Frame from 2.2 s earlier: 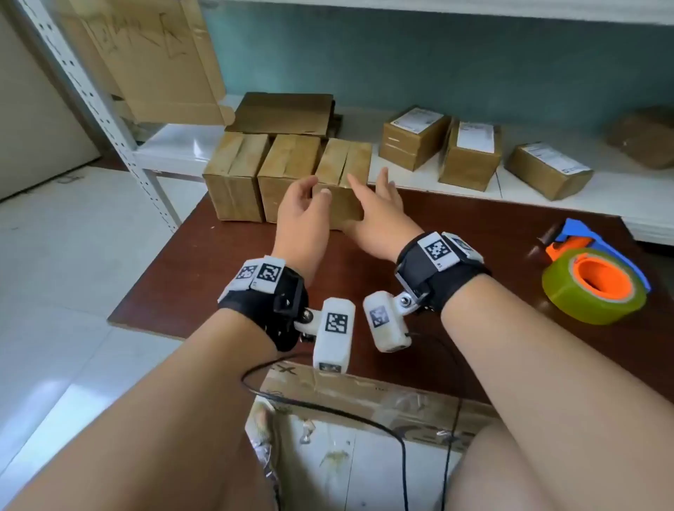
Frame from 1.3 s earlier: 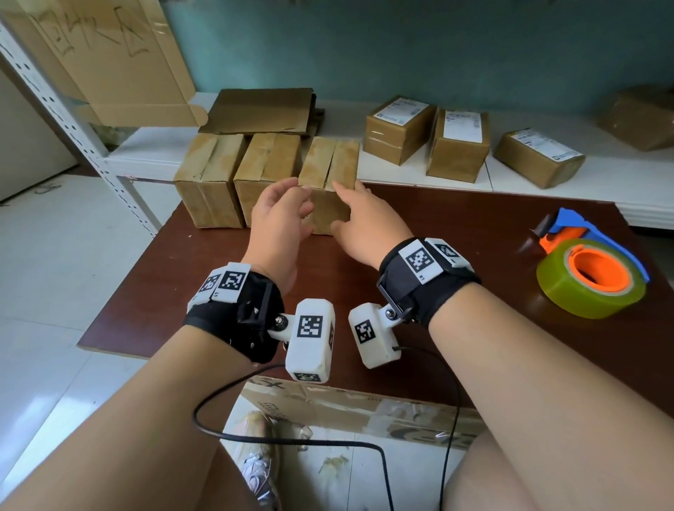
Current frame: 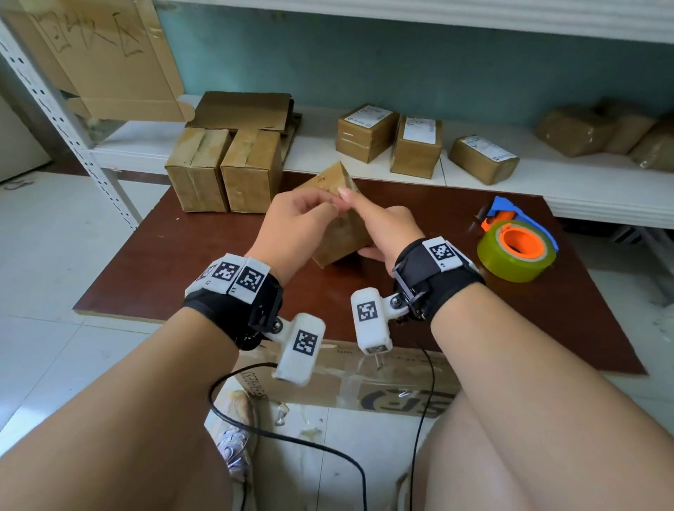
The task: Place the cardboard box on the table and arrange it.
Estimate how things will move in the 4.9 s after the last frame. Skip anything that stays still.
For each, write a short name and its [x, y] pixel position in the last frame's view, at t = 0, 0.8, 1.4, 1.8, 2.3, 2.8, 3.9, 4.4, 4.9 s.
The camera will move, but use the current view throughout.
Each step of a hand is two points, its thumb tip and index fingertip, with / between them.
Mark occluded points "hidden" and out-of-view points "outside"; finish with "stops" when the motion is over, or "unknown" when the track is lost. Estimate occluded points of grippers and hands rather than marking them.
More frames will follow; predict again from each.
small cardboard box with punctures: [337, 216] [349, 225] [353, 245] [357, 246] [359, 264] [361, 267] [362, 263] [356, 226] [360, 221]
left hand: [332, 204]/[350, 206] [316, 220]/[314, 207] [327, 245]/[327, 242] [329, 222]/[301, 203] [328, 240]/[312, 224] [355, 255]/[354, 243] [370, 247]/[319, 220] [340, 201]/[314, 194] [313, 152]/[315, 195]
right hand: [340, 184]/[354, 214] [380, 212]/[380, 235] [399, 223]/[398, 241] [384, 221]/[392, 217] [359, 239]/[382, 221] [364, 236]/[369, 234] [362, 226]/[390, 215] [388, 193]/[393, 172] [357, 220]/[396, 160]

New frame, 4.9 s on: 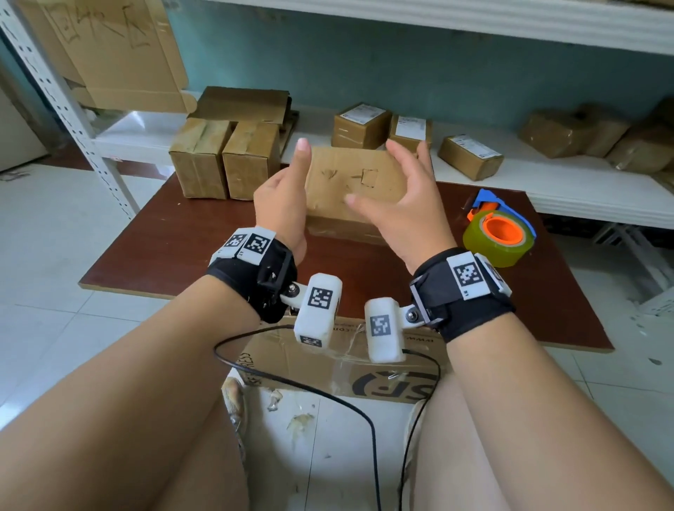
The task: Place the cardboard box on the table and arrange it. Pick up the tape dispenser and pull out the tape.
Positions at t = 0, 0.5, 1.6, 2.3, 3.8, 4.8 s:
small cardboard box with punctures: [353, 194] [384, 210] [398, 229] [380, 243] [377, 226] [377, 226]
blue and orange tape dispenser with tape roll: [499, 230] [499, 230] [499, 230] [499, 230] [476, 234] [373, 197]
left hand: [311, 131]/[312, 174] [325, 194]/[323, 185] [335, 189]/[320, 206] [317, 208]/[321, 198] [358, 220]/[390, 210] [353, 214]/[353, 210]
right hand: [350, 196]/[386, 143] [370, 176]/[398, 155] [372, 187]/[409, 170] [373, 203]/[410, 189] [479, 231]/[501, 246] [408, 159]/[371, 182]

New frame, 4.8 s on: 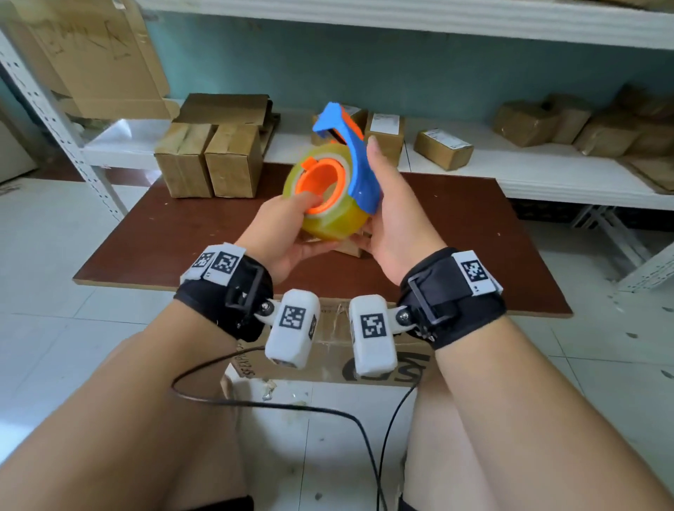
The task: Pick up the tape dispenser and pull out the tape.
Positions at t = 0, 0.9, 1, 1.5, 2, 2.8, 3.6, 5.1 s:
blue and orange tape dispenser with tape roll: [335, 179] [299, 201] [297, 204] [299, 217] [307, 228] [347, 246] [378, 206] [364, 184]
left hand: [321, 198]/[324, 196] [254, 172]/[273, 184] [257, 179]/[271, 185] [269, 180]/[272, 200] [269, 187]/[279, 197] [265, 175]/[264, 183] [349, 174]/[344, 176] [333, 164]/[332, 165]
right hand: [361, 143]/[335, 168] [297, 225]/[318, 226] [298, 229]/[316, 227] [302, 214]/[332, 237] [314, 239]/[351, 252] [350, 251]/[397, 263] [371, 202]/[417, 226] [353, 175]/[398, 201]

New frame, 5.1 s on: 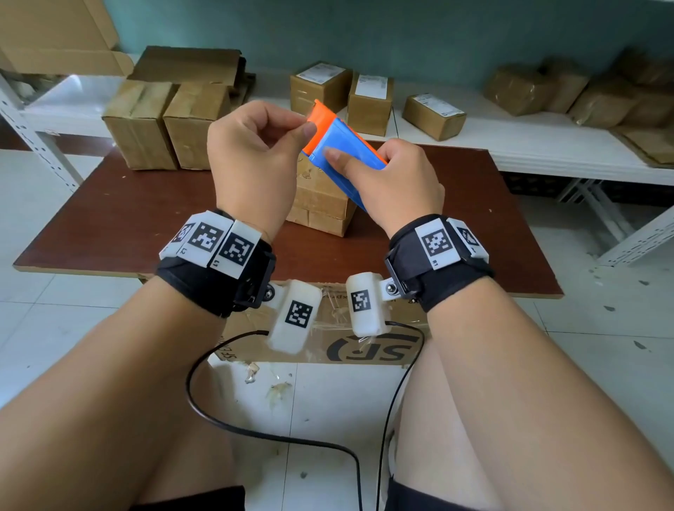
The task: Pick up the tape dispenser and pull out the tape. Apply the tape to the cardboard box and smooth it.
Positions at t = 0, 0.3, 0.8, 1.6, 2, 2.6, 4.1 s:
small cardboard box with punctures: [320, 198] [320, 198] [320, 198] [311, 187] [314, 211] [316, 218] [316, 218]
blue and orange tape dispenser with tape roll: [343, 153] [346, 148] [439, 176] [435, 198] stops
strip of clear tape: hidden hidden [303, 144] [301, 152] [294, 154] [313, 152] [305, 159]
left hand: [309, 129]/[307, 130] [310, 120]/[305, 125] [276, 121]/[268, 124] [272, 126]/[271, 136] [279, 138]/[276, 143] [300, 148]/[304, 152] [283, 154]/[283, 162]
right hand: [333, 143]/[385, 174] [334, 139]/[388, 170] [427, 166]/[460, 190] [323, 197]/[333, 174] [315, 202]/[325, 171] [322, 171]/[319, 155] [326, 158]/[329, 163]

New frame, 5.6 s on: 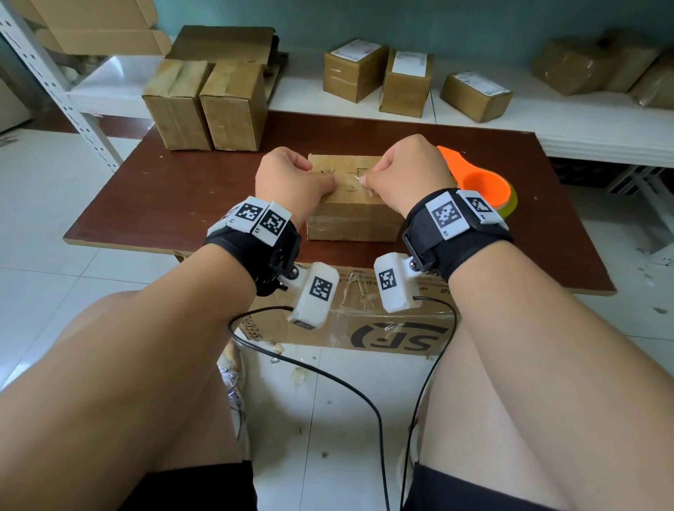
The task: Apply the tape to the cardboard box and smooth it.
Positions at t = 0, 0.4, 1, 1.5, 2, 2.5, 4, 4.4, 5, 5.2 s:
small cardboard box with punctures: [350, 198] [352, 197] [320, 122] [342, 98] [329, 113] [328, 125] [341, 130] [337, 147] [348, 161] [356, 172]
blue and orange tape dispenser with tape roll: [481, 185] [481, 185] [481, 185] [481, 185] [481, 185] [481, 185] [481, 185] [481, 185] [481, 185] [451, 180]
strip of clear tape: [349, 185] [347, 190] [341, 150] [342, 129] [343, 144] [335, 139] [346, 159] [338, 162] [344, 162] [344, 162]
left hand: [336, 175]/[308, 168] [323, 172]/[304, 182] [344, 132]/[281, 124] [311, 99]/[295, 79] [321, 113]/[289, 135] [313, 127]/[305, 156] [317, 110]/[305, 167] [297, 130]/[297, 168] [329, 142]/[278, 125] [320, 138]/[266, 115]
right hand: [366, 174]/[376, 184] [370, 171]/[402, 167] [356, 120]/[384, 107] [373, 100]/[400, 101] [356, 107]/[383, 75] [336, 117]/[376, 76] [385, 132]/[400, 111] [372, 135]/[388, 123] [394, 139]/[419, 128] [442, 175]/[475, 172]

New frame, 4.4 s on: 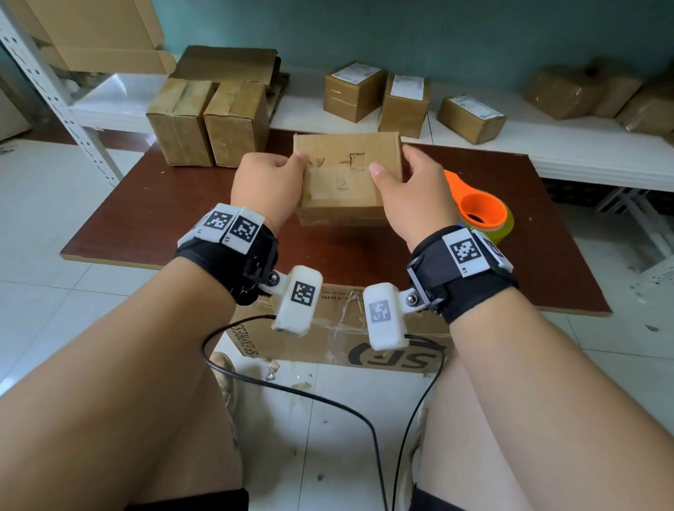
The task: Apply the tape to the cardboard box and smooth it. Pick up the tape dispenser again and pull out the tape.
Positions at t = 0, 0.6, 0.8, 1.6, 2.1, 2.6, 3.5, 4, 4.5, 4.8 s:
small cardboard box with punctures: [348, 178] [358, 192] [368, 206] stops
blue and orange tape dispenser with tape roll: [479, 209] [479, 209] [451, 203] [428, 138] [354, 144] [348, 146] [366, 178] [390, 181] [382, 208] [368, 218]
left hand: [301, 152]/[300, 188] [331, 164]/[281, 145] [324, 160]/[270, 136] [346, 144]/[354, 153] [303, 151]/[329, 160] [301, 147]/[318, 158] [311, 165]/[328, 182] [287, 127]/[336, 166] [315, 123]/[351, 163] [322, 165]/[338, 183]
right hand: [374, 159]/[389, 146] [395, 161]/[419, 151] [441, 196]/[472, 193] [460, 130]/[433, 122] [381, 115]/[342, 130] [392, 106]/[337, 131] [380, 125]/[349, 159] [371, 153]/[392, 214] [353, 199]/[398, 238] [338, 216]/[412, 239]

